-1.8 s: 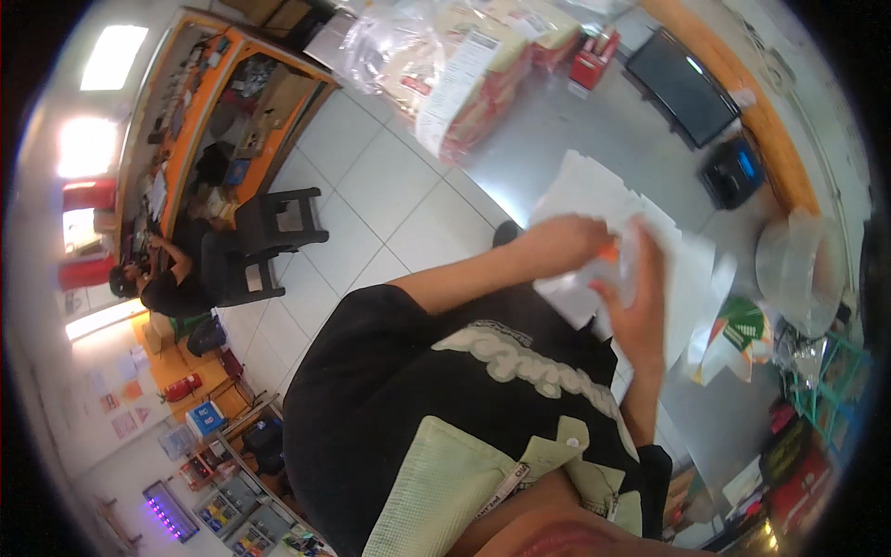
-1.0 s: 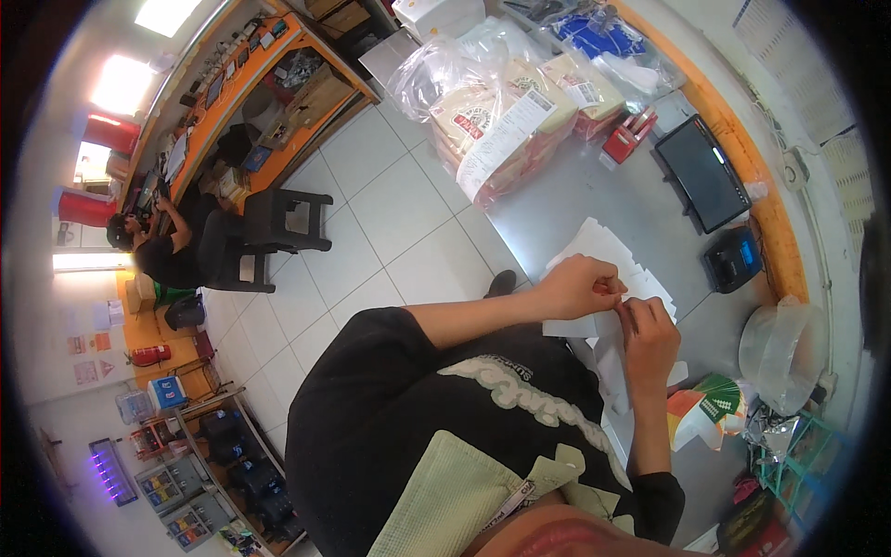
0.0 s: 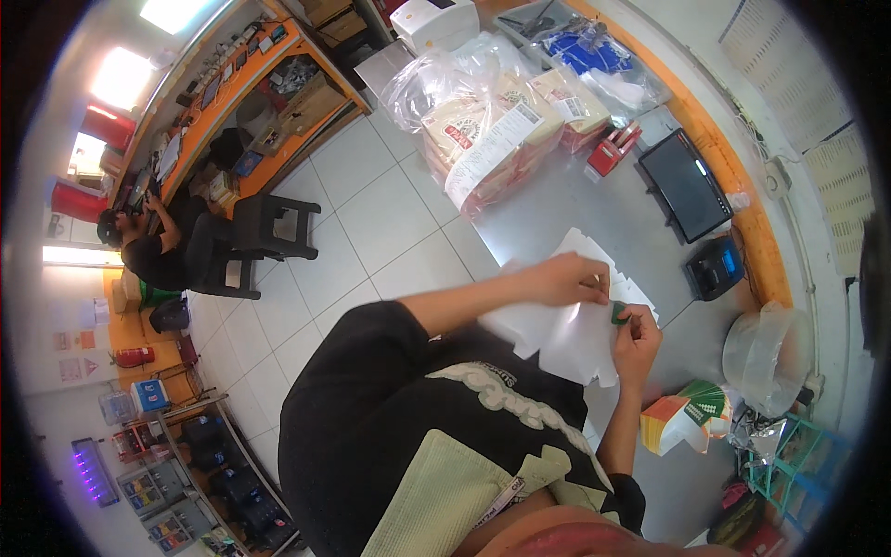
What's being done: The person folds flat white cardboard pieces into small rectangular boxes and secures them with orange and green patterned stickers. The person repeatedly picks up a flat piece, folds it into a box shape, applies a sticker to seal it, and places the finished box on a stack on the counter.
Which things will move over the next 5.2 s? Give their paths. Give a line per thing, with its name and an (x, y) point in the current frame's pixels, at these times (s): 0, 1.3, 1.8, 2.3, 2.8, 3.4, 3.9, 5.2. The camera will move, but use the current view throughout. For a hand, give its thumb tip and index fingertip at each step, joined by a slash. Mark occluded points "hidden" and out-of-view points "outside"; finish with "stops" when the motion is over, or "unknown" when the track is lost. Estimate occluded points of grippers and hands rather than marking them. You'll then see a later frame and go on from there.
orange and green cardboard food box: (568, 327) (564, 302) (589, 269) (589, 299) (609, 312) (679, 379) (704, 398) (611, 452)
left hand: (604, 301)/(602, 293) (603, 280)/(609, 266) (573, 243)/(572, 213) (573, 291)/(583, 268) (627, 310)/(624, 295) (684, 386)/(687, 381) (694, 412)/(700, 392) (650, 412)/(659, 418)
right hand: (625, 319)/(622, 316) (609, 271)/(613, 269) (622, 238)/(626, 225) (591, 260)/(592, 252) (658, 309)/(656, 314) (698, 397)/(699, 396) (702, 412)/(710, 405) (634, 428)/(647, 412)

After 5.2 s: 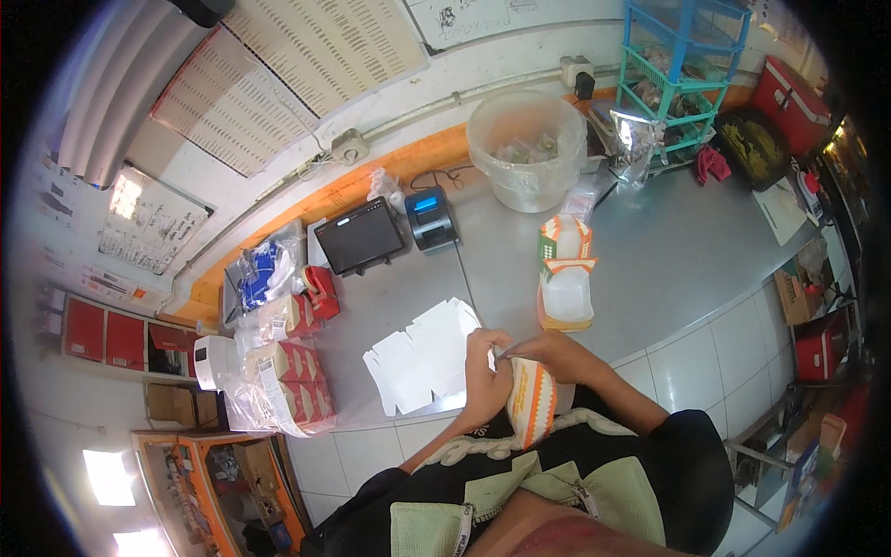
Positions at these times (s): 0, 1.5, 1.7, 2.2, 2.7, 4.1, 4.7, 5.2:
orange and green cardboard food box: (533, 397) (473, 319) (470, 327) (543, 298) (547, 316) (562, 278) (606, 288) (545, 287)
stack of nested folded boxes: (565, 273) (565, 273) (565, 273) (565, 273) (565, 273) (565, 273) (574, 297) (546, 293)
left hand: (500, 349)/(503, 343) (512, 314)/(510, 308) (509, 310)/(505, 305) (537, 334)/(537, 310) (523, 318)/(534, 326) (554, 274)/(542, 249) (568, 314)/(541, 288) (529, 284)/(524, 284)
right hand: (524, 363)/(506, 348) (528, 308)/(529, 311) (518, 306)/(519, 306) (531, 294)/(531, 271) (578, 336)/(577, 307) (583, 296)/(581, 264) (626, 312)/(609, 266) (572, 286)/(569, 283)

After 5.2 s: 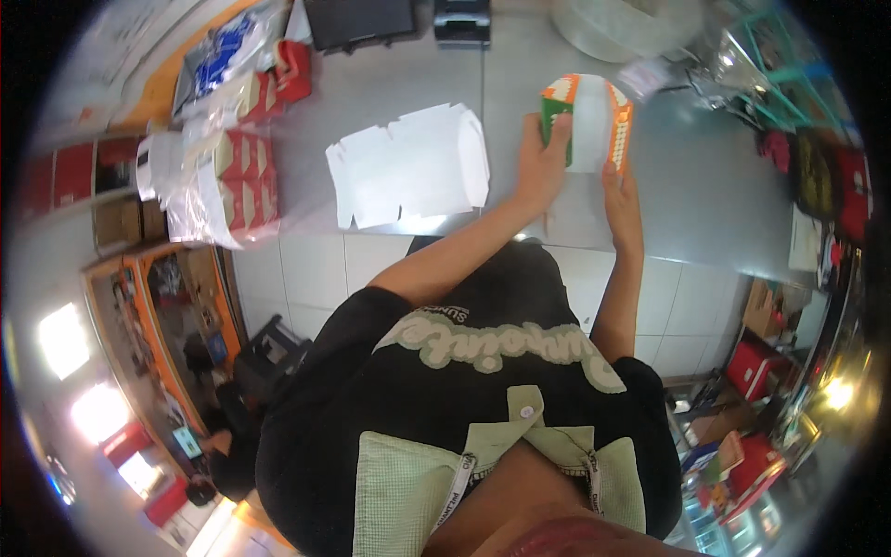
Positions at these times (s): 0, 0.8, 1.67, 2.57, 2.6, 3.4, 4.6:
orange and green cardboard food box: (585, 139) (616, 154) stops
orange and green cardboard food box: hidden (411, 166) (414, 165) (413, 174) (413, 174) (412, 180) (345, 177)
stack of nested folded boxes: (585, 146) (609, 155) stops
pile of flat white cardboard blanks: (408, 167) (397, 165) (384, 160) stops
left hand: (572, 127)/(560, 123) (366, 193)/(345, 178) (414, 178)/(418, 151) (401, 140)/(398, 132) (398, 134)/(394, 126) (430, 140)/(428, 131) (363, 121)/(351, 112)
right hand: (619, 156)/(611, 149) (484, 166)/(504, 144) (465, 160)/(475, 124) (447, 143)/(444, 130) (447, 139)/(446, 124) (456, 133)/(464, 108) (417, 156)/(422, 132)

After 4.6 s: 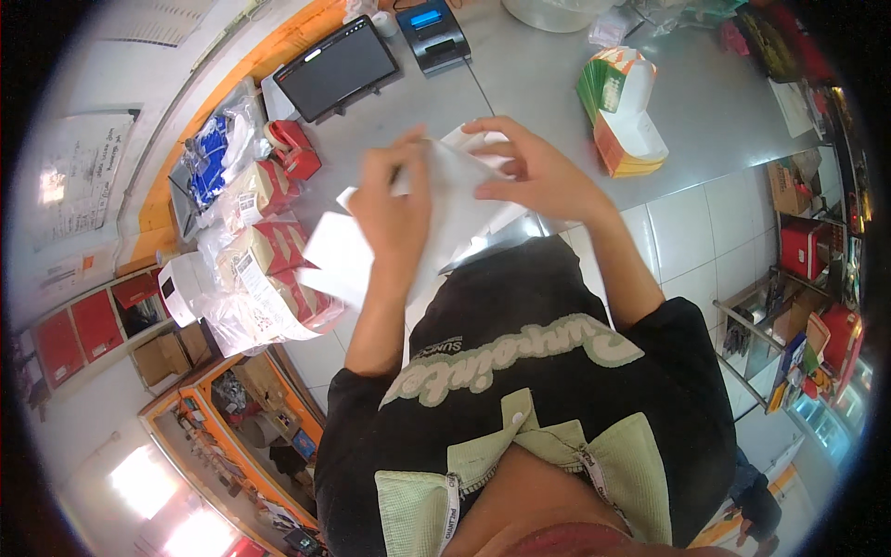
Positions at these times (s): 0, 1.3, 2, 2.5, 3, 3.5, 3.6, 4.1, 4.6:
orange and green cardboard food box: (425, 216) (438, 167) (461, 182) (511, 184) (473, 258) (476, 232) (475, 233) (479, 235) (446, 220)
left hand: (423, 155)/(410, 149) (447, 161)/(438, 153) (465, 186)/(467, 211) (453, 202)/(450, 192) (431, 238)/(425, 239) (447, 198)/(443, 194) (450, 198)/(443, 194) (457, 186)/(443, 171) (442, 152)/(447, 152)
right hand: (485, 172)/(479, 150) (473, 136)/(466, 134) (485, 151)/(474, 132) (467, 289)/(443, 262) (488, 234)/(475, 232) (456, 202)/(452, 179) (454, 195)/(446, 164) (497, 186)/(481, 181) (483, 156)/(462, 141)

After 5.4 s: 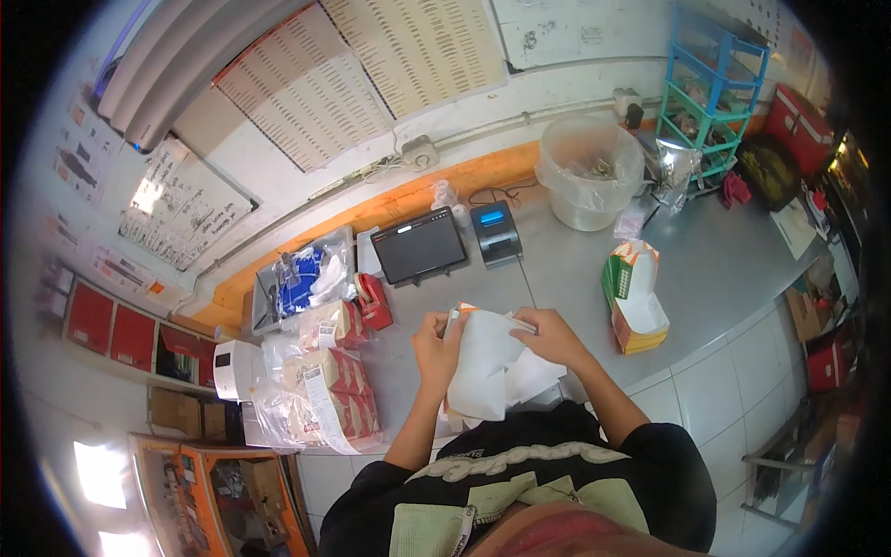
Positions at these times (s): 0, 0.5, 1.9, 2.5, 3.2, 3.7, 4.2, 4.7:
orange and green cardboard food box: (483, 362) (492, 357) (325, 469) (308, 495) (326, 484) (355, 502) (378, 476) (495, 474)
left hand: (461, 319)/(455, 322) (462, 328)/(454, 326) (302, 466)/(310, 467) (293, 483)/(292, 481) (305, 489)/(296, 476) (313, 489)/(322, 495) (331, 501)/(340, 488) (465, 448)/(458, 447)
right hand: (514, 334)/(514, 327) (512, 331)/(509, 324) (316, 435)/(318, 431) (293, 468)/(295, 465) (299, 454)/(298, 450) (318, 476)/(322, 472) (381, 450)/(377, 446) (484, 440)/(469, 437)

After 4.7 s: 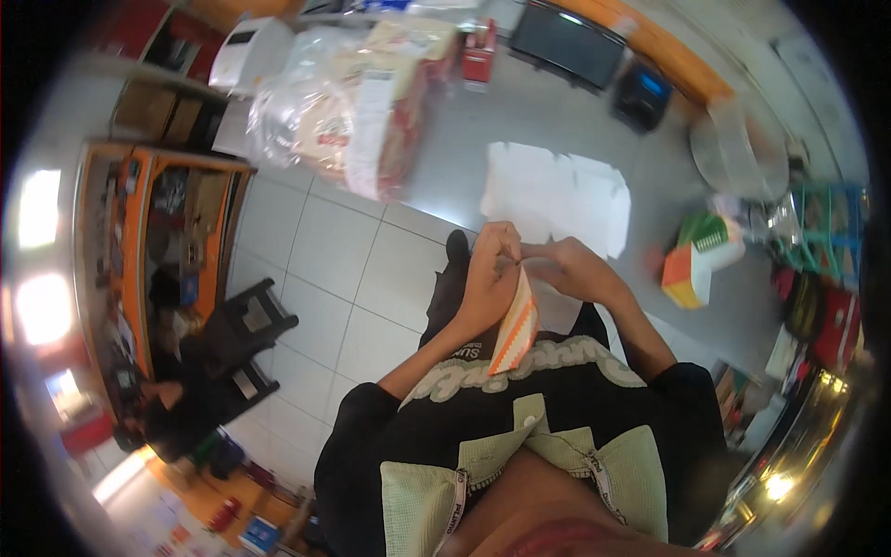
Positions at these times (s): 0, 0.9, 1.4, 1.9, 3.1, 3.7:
orange and green cardboard food box: (529, 313) (605, 277) (619, 255) (652, 255) (717, 274) (691, 256)
left hand: (515, 264)/(514, 260) (646, 274)/(636, 254) (644, 262)/(633, 238) (663, 272)/(659, 253) (727, 294)/(728, 274) (696, 236)/(682, 228)
right hand: (539, 269)/(524, 255) (664, 277)/(666, 272) (666, 276)/(668, 272) (681, 283)/(684, 281) (725, 287)/(737, 271) (702, 278)/(716, 252)

